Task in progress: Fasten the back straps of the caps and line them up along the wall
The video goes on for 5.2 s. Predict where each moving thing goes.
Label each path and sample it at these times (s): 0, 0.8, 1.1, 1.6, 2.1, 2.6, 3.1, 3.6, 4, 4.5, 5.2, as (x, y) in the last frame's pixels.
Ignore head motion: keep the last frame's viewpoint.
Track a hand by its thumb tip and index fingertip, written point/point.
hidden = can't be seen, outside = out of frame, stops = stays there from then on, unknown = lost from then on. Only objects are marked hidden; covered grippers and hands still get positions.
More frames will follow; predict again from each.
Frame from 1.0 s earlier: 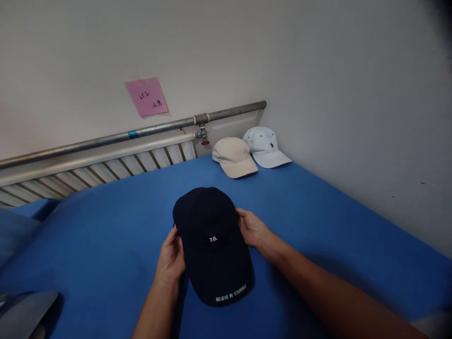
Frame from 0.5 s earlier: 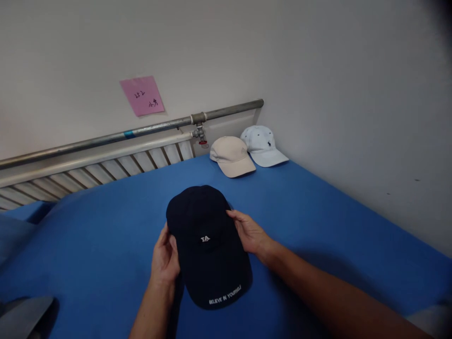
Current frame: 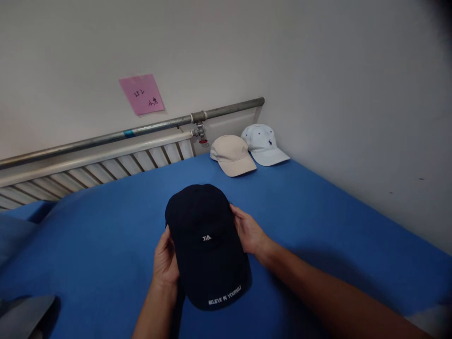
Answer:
navy cap with white lettering: (207, 244) (203, 240) (200, 243) (200, 244) (208, 244) (215, 249) (211, 246) (194, 240) (176, 232) (175, 230) (189, 195)
left hand: (175, 228)/(177, 218) (176, 223)/(182, 216) (173, 225)/(180, 215) (168, 226)/(180, 217) (177, 227)/(186, 220) (189, 226)/(197, 223) (184, 228)/(188, 226) (158, 231)/(157, 218) (148, 223)/(152, 214) (149, 227)/(148, 219) (170, 221)/(181, 214)
right hand: (227, 205)/(217, 206) (223, 213)/(215, 212) (222, 222)/(213, 212) (228, 205)/(212, 212) (239, 195)/(222, 202) (246, 204)/(220, 224) (249, 194)/(219, 209) (233, 198)/(220, 209) (214, 239)/(209, 232) (213, 239)/(210, 230) (219, 211)/(217, 203)

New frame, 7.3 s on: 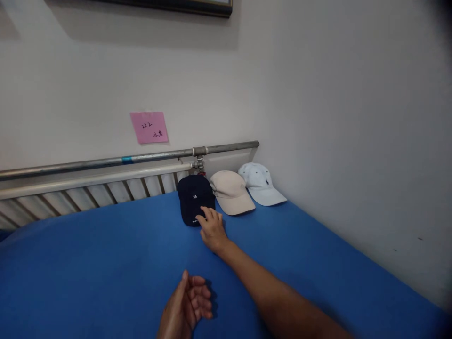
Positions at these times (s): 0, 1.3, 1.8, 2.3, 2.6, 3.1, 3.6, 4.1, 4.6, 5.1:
gray cap with red patch: hidden hidden hidden hidden hidden (194, 301) (221, 321) outside (209, 328) outside
left hand: (189, 270)/(203, 281) (153, 275)/(160, 283) outside outside outside (172, 298)/(175, 279) (172, 308)/(176, 293) (156, 286)/(160, 278) (151, 284)/(141, 260) (183, 311)/(178, 290)
right hand: (203, 228)/(195, 219) (216, 290)/(205, 289) (207, 289)/(202, 288) (204, 291)/(201, 290) (205, 290)/(200, 292) (237, 258)/(231, 252) (240, 271)/(231, 244) (231, 280)/(225, 268) (238, 287)/(218, 267) outside/(196, 315)

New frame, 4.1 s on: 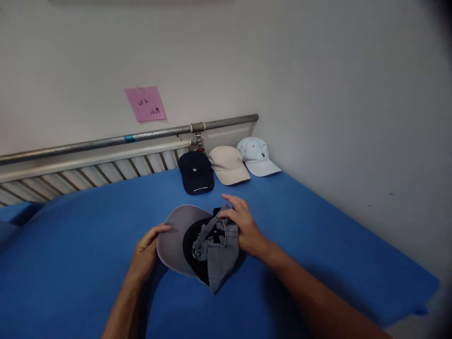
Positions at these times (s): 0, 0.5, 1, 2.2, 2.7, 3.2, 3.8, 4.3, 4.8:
gray cap with red patch: (203, 245) (199, 233) (189, 237) (187, 248) (186, 251) (191, 253) (192, 256) (190, 262) (185, 261)
left hand: (166, 230)/(169, 227) (162, 228)/(153, 215) (187, 246)/(184, 235) (159, 263)/(161, 265) (154, 261)/(157, 265) (160, 279)/(163, 278) (166, 289)/(169, 284) (170, 270)/(171, 270) (176, 261)/(178, 260)
right hand: (224, 225)/(219, 216) (229, 230)/(213, 216) (202, 260)/(197, 246) (203, 239)/(194, 241) (190, 247)/(182, 250) (174, 278)/(175, 273) (178, 286)/(178, 277) (202, 225)/(207, 222) (186, 253)/(188, 250)

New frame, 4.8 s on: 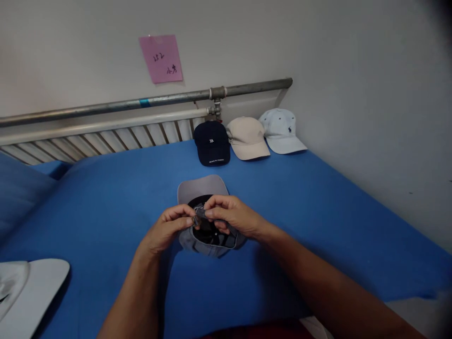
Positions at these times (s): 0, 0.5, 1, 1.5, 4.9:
right hand: (206, 214)/(207, 212) (205, 219)/(206, 216) (205, 220)/(206, 217) (204, 219)/(204, 216) (248, 219)/(237, 217)

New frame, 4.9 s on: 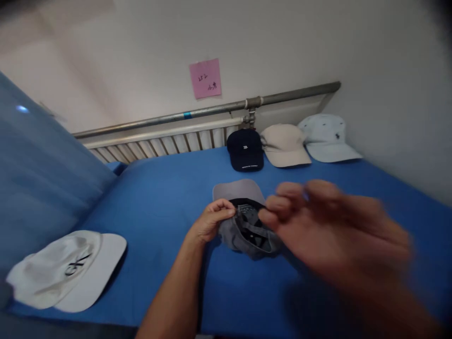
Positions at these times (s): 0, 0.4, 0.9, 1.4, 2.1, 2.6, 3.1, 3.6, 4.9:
left hand: (238, 211)/(233, 210) (237, 210)/(233, 210) (243, 212)/(237, 212) (243, 215)/(241, 218) (242, 224)/(240, 217) (248, 227)/(243, 222) (249, 232)/(246, 226) (249, 228)/(246, 224) (244, 219)/(239, 222)
right hand: (293, 220)/(281, 217) (250, 216)/(238, 207) (249, 215)/(244, 207) (262, 197)/(262, 198) (252, 217)/(253, 216) (254, 226)/(254, 224) (254, 228)/(255, 225) (252, 224)/(253, 221) (241, 228)/(239, 221)

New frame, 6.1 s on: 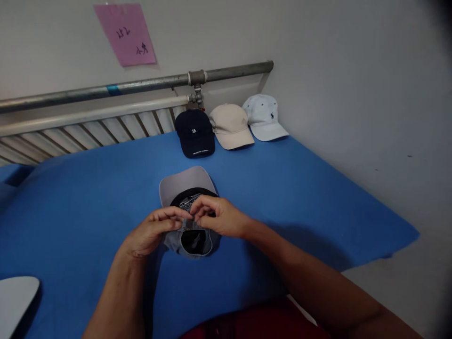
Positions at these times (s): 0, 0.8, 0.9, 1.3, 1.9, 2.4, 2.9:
left hand: (182, 224)/(189, 217) (185, 221)/(187, 216) (186, 220)/(186, 216) (184, 219)/(182, 220) (184, 223)/(176, 226) (184, 220)/(185, 223) (188, 229)/(187, 229)
right hand: (199, 222)/(193, 215) (195, 232)/(185, 217) (193, 232)/(184, 219) (194, 227)/(187, 220) (195, 226)/(189, 220) (193, 229)/(184, 227) (198, 228)/(190, 220)

